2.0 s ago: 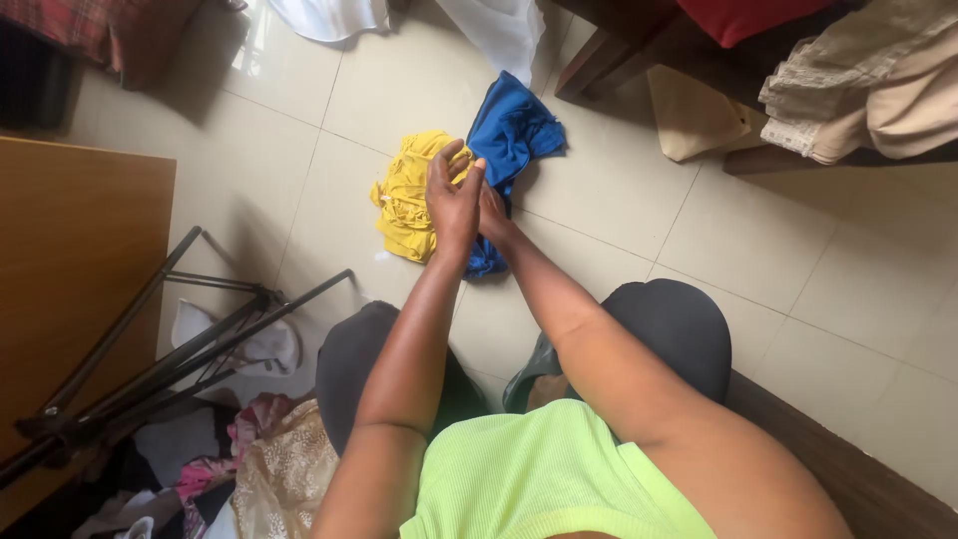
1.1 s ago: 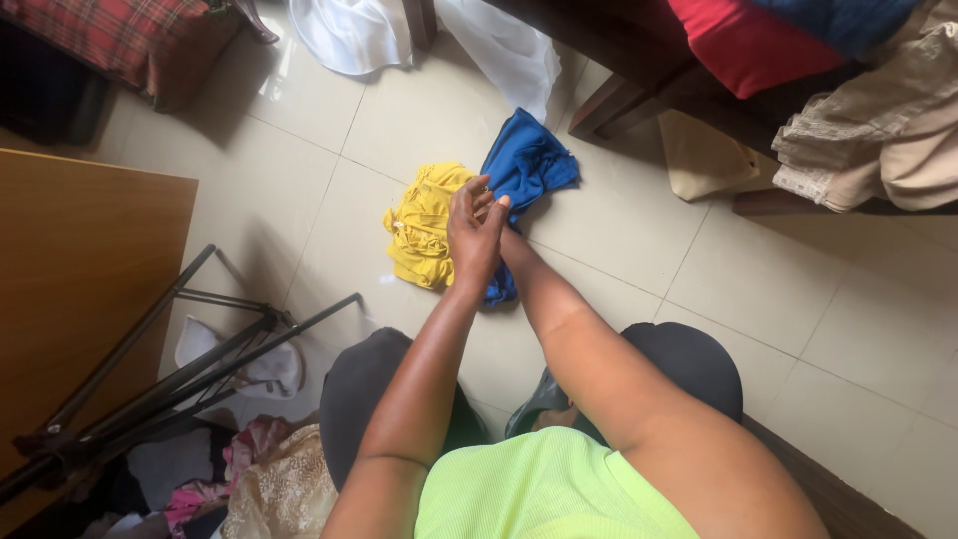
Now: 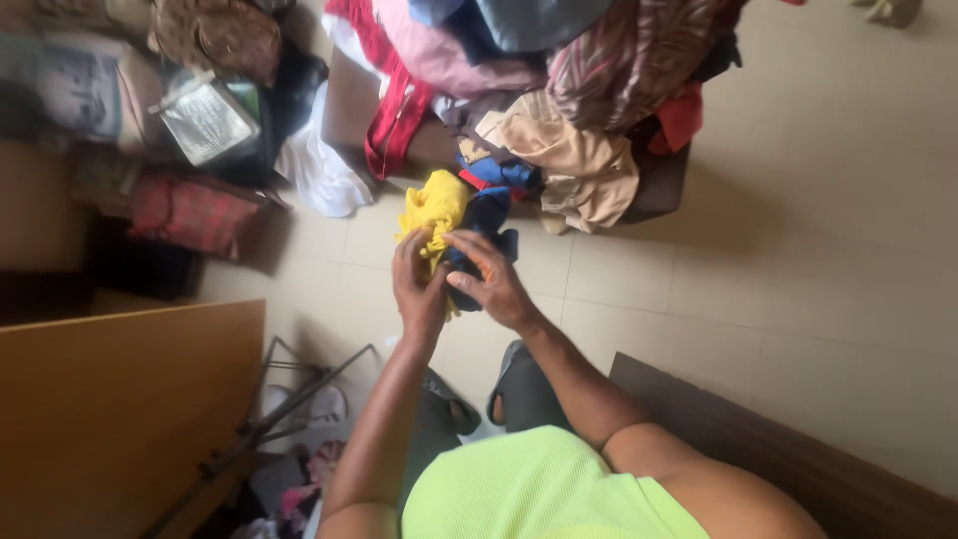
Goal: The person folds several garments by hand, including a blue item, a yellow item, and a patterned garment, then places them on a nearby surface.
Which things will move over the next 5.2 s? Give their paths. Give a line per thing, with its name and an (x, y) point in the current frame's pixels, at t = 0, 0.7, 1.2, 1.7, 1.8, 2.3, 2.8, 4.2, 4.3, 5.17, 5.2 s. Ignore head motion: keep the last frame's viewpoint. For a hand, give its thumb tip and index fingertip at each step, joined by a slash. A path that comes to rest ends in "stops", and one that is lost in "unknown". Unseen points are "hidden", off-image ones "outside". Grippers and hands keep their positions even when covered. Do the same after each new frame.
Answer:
blue shorts: (482, 240) outside outside outside outside outside hidden hidden hidden hidden hidden
yellow garment: (434, 213) outside outside outside outside outside stops
left hand: (445, 266)/(427, 231) (643, 62)/(634, 4) outside outside outside outside outside outside outside outside outside
right hand: (451, 279)/(444, 239) (681, 70)/outside outside outside outside outside outside outside outside outside outside

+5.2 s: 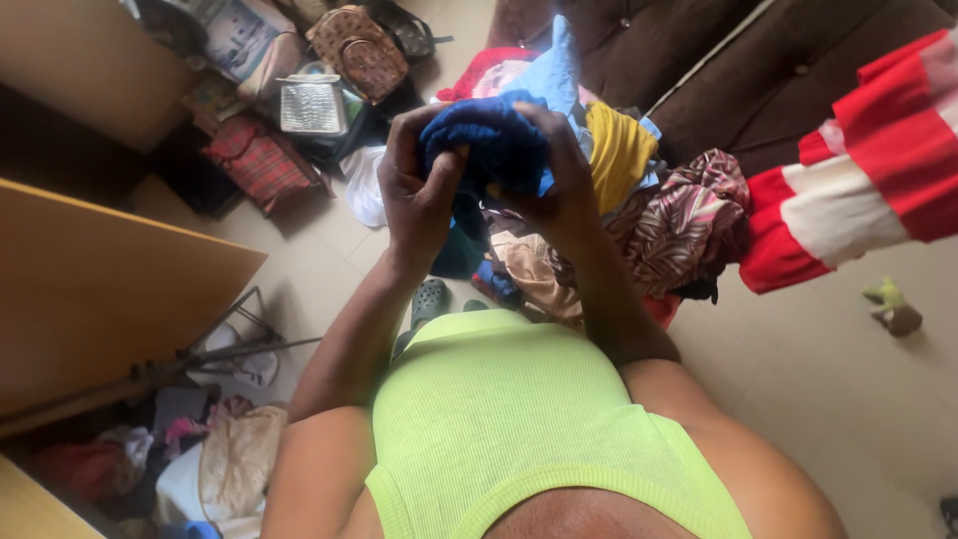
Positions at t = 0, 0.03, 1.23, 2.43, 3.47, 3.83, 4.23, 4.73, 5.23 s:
blue shorts: (482, 150) (480, 152) (314, 317) (143, 374) (177, 277) (157, 321) (173, 326) (178, 285) (199, 321)
left hand: (455, 149)/(448, 114) (456, 152)/(448, 117) (236, 387)/(212, 324) (97, 376)/(62, 364) (249, 301)/(140, 300) (160, 343)/(84, 325) (102, 379)/(60, 310) (204, 324)/(205, 306) (126, 318)/(123, 295)
right hand: (489, 193)/(523, 109) (491, 187)/(521, 115) (408, 226)/(355, 195) (189, 335)/(166, 304) (183, 244)/(133, 215) (150, 232)/(140, 213) (217, 298)/(185, 275) (165, 245)/(129, 211) (216, 295)/(164, 230)

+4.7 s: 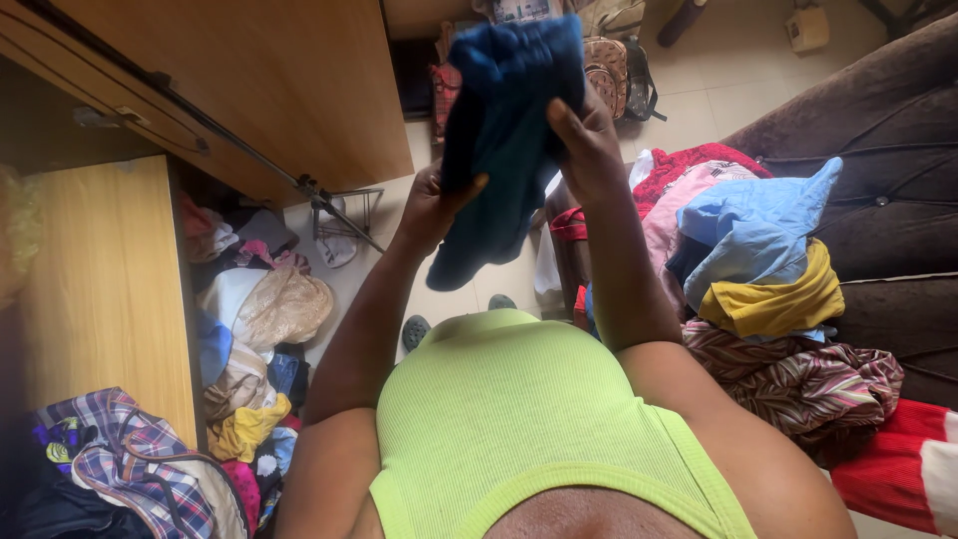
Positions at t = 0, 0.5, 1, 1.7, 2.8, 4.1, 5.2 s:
blue shorts: (504, 142) (487, 177) (482, 178) (496, 175) (531, 95) (471, 133) (357, 201)
left hand: (482, 182)/(484, 171) (459, 137)/(447, 122) (493, 180)/(462, 114) (493, 191)/(475, 150) (401, 146)/(487, 142) (449, 163)/(458, 146) (329, 245)/(320, 212)
right hand: (556, 109)/(538, 70) (522, 168)/(531, 99) (527, 173)/(532, 135) (549, 136)/(563, 112) (576, 113)/(566, 88) (530, 153)/(518, 101) (397, 190)/(385, 168)

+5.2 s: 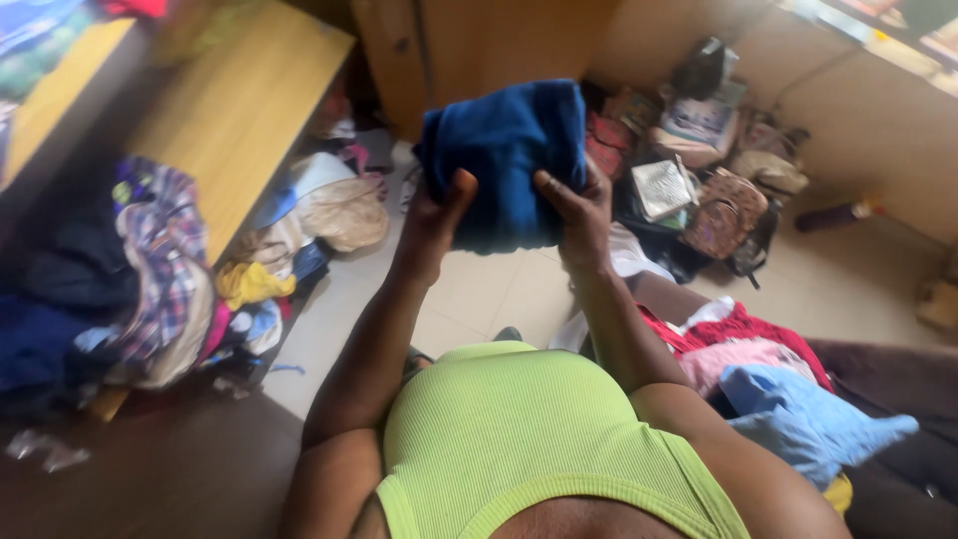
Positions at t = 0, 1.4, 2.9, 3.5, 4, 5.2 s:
blue shorts: (504, 162) (18, 134) outside outside outside outside
left hand: (465, 177)/(466, 152) outside outside outside outside outside
right hand: (541, 174)/(542, 153) outside outside outside outside outside

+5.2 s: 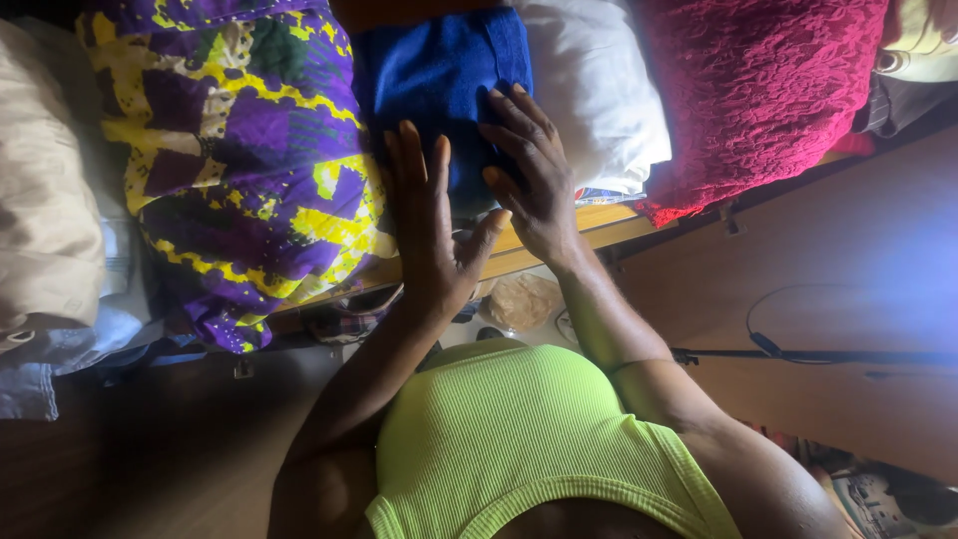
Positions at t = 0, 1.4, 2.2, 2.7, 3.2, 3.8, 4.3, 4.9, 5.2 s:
left hand: (506, 213)/(437, 141) (651, 266)/(649, 210) (709, 495)/(750, 463) outside outside outside outside outside outside
right hand: (480, 169)/(484, 128) (656, 267)/(669, 238) (716, 489)/(752, 503) outside outside outside outside outside outside

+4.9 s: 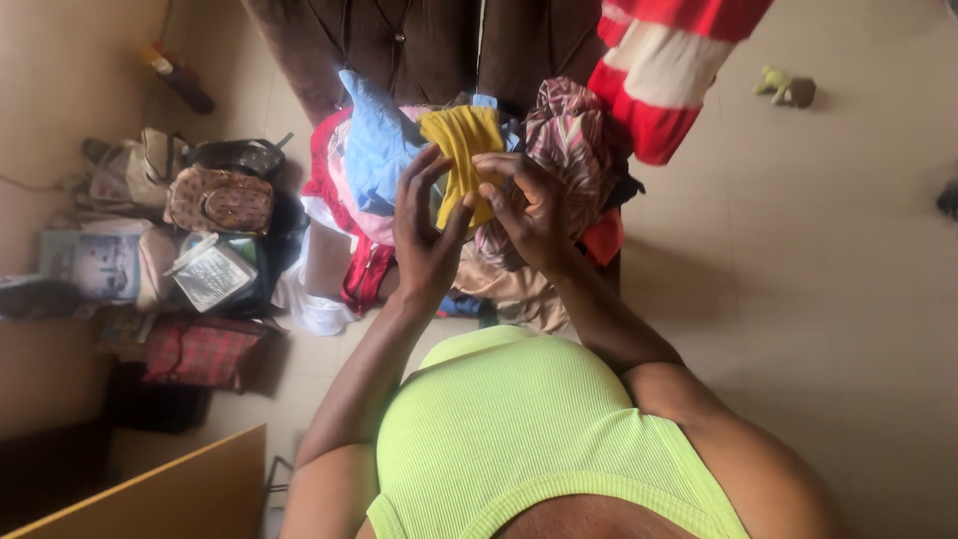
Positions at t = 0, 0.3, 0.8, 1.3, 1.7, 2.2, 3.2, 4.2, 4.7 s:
yellow garment: (465, 153) (465, 153) (465, 153) (468, 149) (468, 159) (486, 172) (488, 160) (501, 178) (402, 233)
left hand: (474, 199)/(449, 161) (481, 164)/(455, 130) (464, 150)/(444, 115) (460, 145)/(443, 111) (462, 146)/(447, 112) (426, 123)/(453, 130) (488, 169)/(466, 188) (445, 162)/(467, 139) (324, 238)/(317, 208)
right hand: (483, 188)/(480, 165) (486, 149)/(482, 128) (452, 159)/(465, 122) (457, 154)/(457, 129) (483, 120)/(480, 107) (500, 129)/(500, 106) (526, 110)/(527, 81) (540, 155)/(557, 101) (414, 230)/(409, 173)

